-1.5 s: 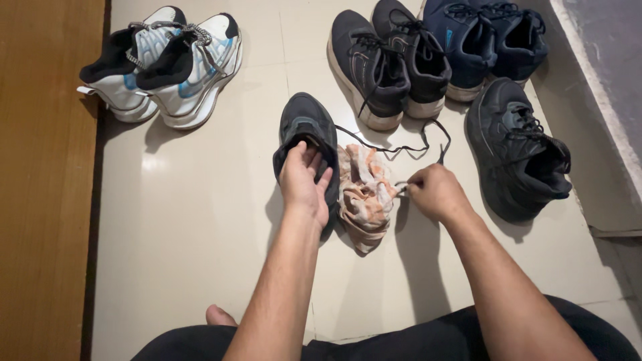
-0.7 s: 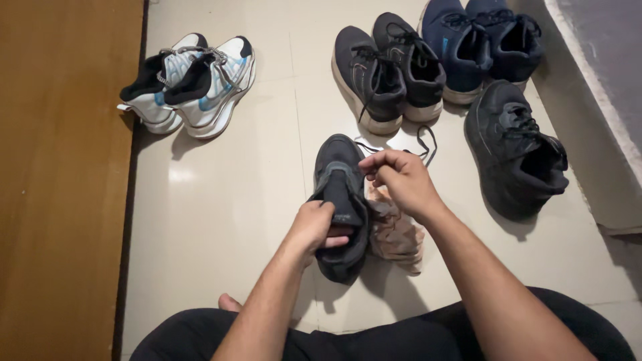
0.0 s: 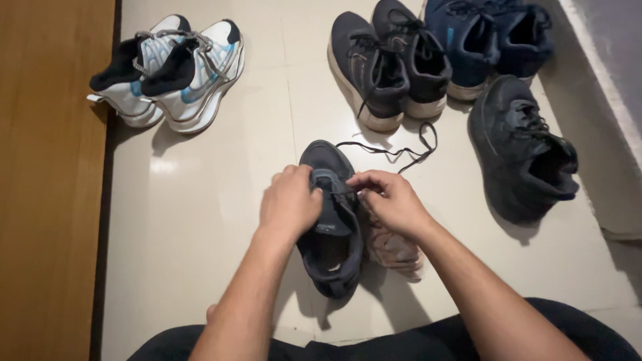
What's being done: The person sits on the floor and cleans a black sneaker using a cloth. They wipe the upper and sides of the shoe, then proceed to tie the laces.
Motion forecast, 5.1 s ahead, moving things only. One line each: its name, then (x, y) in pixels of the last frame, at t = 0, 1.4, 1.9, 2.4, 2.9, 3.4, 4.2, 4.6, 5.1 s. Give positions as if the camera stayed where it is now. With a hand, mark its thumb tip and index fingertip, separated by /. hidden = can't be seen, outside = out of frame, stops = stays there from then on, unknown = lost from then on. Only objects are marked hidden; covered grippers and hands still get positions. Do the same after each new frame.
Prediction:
black sneaker: (329, 219) (338, 222) (339, 224) stops
left hand: (318, 191)/(307, 171) (343, 202)/(345, 188) (345, 202)/(344, 193) (346, 202)/(345, 193) (346, 202)/(346, 193) (348, 201)/(347, 193) (348, 199)/(346, 192) (347, 197)/(342, 191) (343, 197)/(339, 189)
right hand: (364, 195)/(349, 187) (364, 192)/(365, 187) (364, 192)/(365, 187) (360, 196)/(359, 190) (363, 191)/(361, 178) (358, 191)/(362, 178) (362, 190)/(367, 177) (361, 193)/(362, 179) (345, 215)/(355, 180)

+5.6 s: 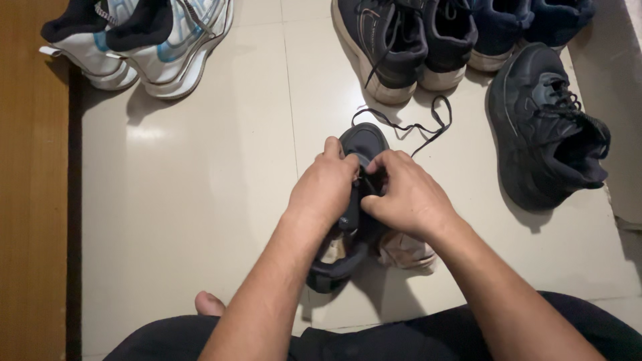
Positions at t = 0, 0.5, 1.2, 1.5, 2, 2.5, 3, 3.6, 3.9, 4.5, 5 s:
black sneaker: (351, 209) (349, 212) (360, 207) (365, 196) (365, 197) (377, 181) (365, 193) (364, 192) (364, 194) (363, 200) (363, 200)
black shoelace: (417, 126) (418, 127) (415, 130) (371, 168) (393, 125) (365, 119) (420, 127) (329, 128) (322, 139) (395, 136) (385, 122)
left hand: (347, 176)/(350, 170) (346, 182)/(349, 179) (342, 176)/(339, 172) (325, 177)/(324, 179) (340, 113)/(350, 121) (331, 113)/(336, 128) (375, 161)/(348, 142) (278, 92)/(286, 115) (278, 89)/(289, 104) (366, 160)/(346, 165) (353, 189)/(348, 169)
right hand: (368, 203)/(376, 171) (369, 200)/(383, 163) (374, 179)/(385, 176) (390, 173)/(401, 173) (382, 174)/(397, 175) (411, 160)/(422, 166) (386, 166)/(399, 169) (393, 171)/(402, 171) (389, 171)/(399, 174) (398, 152)/(396, 146) (410, 129)/(399, 119)

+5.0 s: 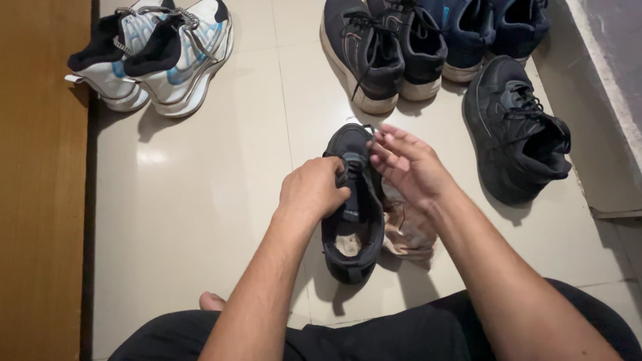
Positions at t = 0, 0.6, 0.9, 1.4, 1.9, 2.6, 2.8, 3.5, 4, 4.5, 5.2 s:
black sneaker: (354, 204) (357, 214) (364, 222) (327, 217) (332, 213) (335, 216) (340, 213) (349, 208) stops
black shoelace: (369, 132) (418, 136) (433, 149) (409, 151) (385, 127) (385, 129) (385, 133) (385, 136) (416, 143) (388, 153) (363, 128)
left hand: (344, 194)/(339, 176) (342, 195)/(337, 183) (342, 205)/(336, 190) (307, 206)/(305, 193) (308, 169)/(296, 164) (337, 191)/(325, 171) (338, 188)/(327, 176) (341, 185)/(330, 176) (342, 185)/(331, 182) (330, 151)/(328, 146) (316, 135)/(316, 142)
right hand: (391, 137)/(382, 129) (488, 87)/(491, 74) (528, 79)/(541, 62) (549, 76)/(571, 59) (341, 201)/(358, 187) (371, 181)/(375, 172) (372, 181)/(382, 178) (385, 172)/(393, 171) (451, 127)/(463, 128) (407, 131)/(391, 123) (409, 131)/(397, 125)

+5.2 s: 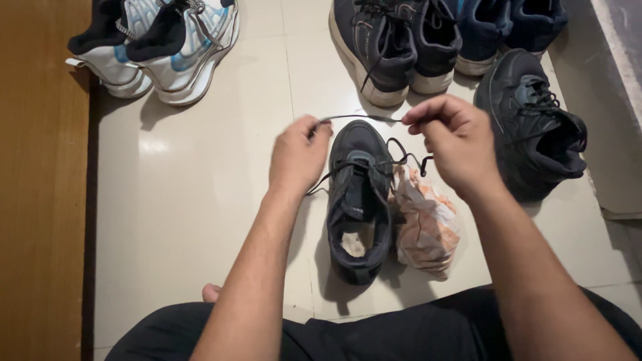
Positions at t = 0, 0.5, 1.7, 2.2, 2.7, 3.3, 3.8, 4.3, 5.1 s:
black shoelace: (376, 120) (389, 145) (355, 164) (364, 161) (330, 119) (350, 124) (349, 128) (350, 128) (351, 134)
left hand: (327, 126)/(326, 133) (338, 165)/(328, 165) (336, 142)/(326, 152) (332, 135)/(338, 154) (296, 106)/(307, 109) (352, 164)/(351, 163) (362, 191)/(345, 186) (363, 162)/(361, 151) (352, 166)/(347, 165)
right hand: (424, 125)/(412, 117) (364, 186)/(378, 176) (385, 158)/(401, 160) (408, 128)/(415, 95) (341, 186)/(338, 177) (383, 144)/(380, 145) (371, 153)/(372, 148) (367, 163)/(366, 153) (374, 172)/(373, 158)

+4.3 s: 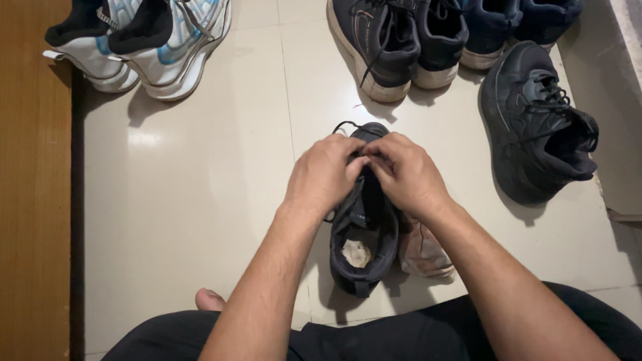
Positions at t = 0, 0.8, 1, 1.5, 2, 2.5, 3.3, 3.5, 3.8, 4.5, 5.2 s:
black shoelace: (351, 124) (353, 130) (353, 129) (352, 128) (351, 129) (344, 126) (347, 127) (349, 127) (357, 129) (394, 192) (357, 128)
left hand: (365, 160)/(362, 148) (353, 164)/(348, 162) (355, 163)/(347, 161) (351, 165)/(346, 164) (352, 165)/(347, 162) (359, 169)/(350, 162) (362, 175)/(351, 153) (360, 178)/(351, 149) (362, 184)/(348, 143) (362, 181)/(335, 139) (362, 177)/(341, 145)
right hand: (369, 161)/(368, 151) (376, 171)/(375, 156) (376, 171)/(373, 156) (374, 173)/(371, 159) (375, 172)/(370, 152) (370, 172)/(368, 149) (368, 173)/(368, 143) (368, 175)/(369, 147) (370, 173)/(377, 153) (435, 209)/(442, 194) (376, 176)/(373, 161)

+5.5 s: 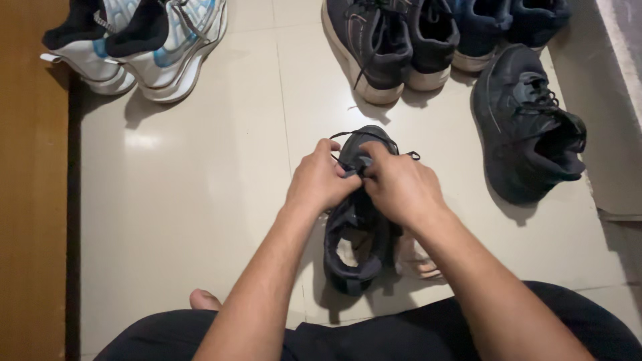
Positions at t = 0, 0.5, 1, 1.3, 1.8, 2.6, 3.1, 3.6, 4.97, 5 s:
black sneaker: (359, 209) (356, 205) (353, 192) (355, 195) (358, 199) stops
black shoelace: (356, 133) (355, 132) (411, 144) (378, 173) (362, 153) (399, 163) (362, 158) (394, 165) (399, 169) (400, 169)
left hand: (356, 182)/(335, 149) (354, 174)/(331, 143) (338, 162)/(312, 140) (342, 164)/(323, 146) (358, 167)/(344, 163) (350, 165)/(341, 162) (354, 168)/(340, 163) (344, 164)/(335, 161) stops
right hand: (372, 183)/(365, 152) (369, 171)/(366, 156) (484, 131)/(493, 113) (411, 166)/(410, 163) (366, 168)/(368, 160) (423, 183)/(421, 173) (370, 167)/(380, 151) (413, 172)/(418, 170) (438, 182)/(430, 178) (444, 182)/(434, 179)

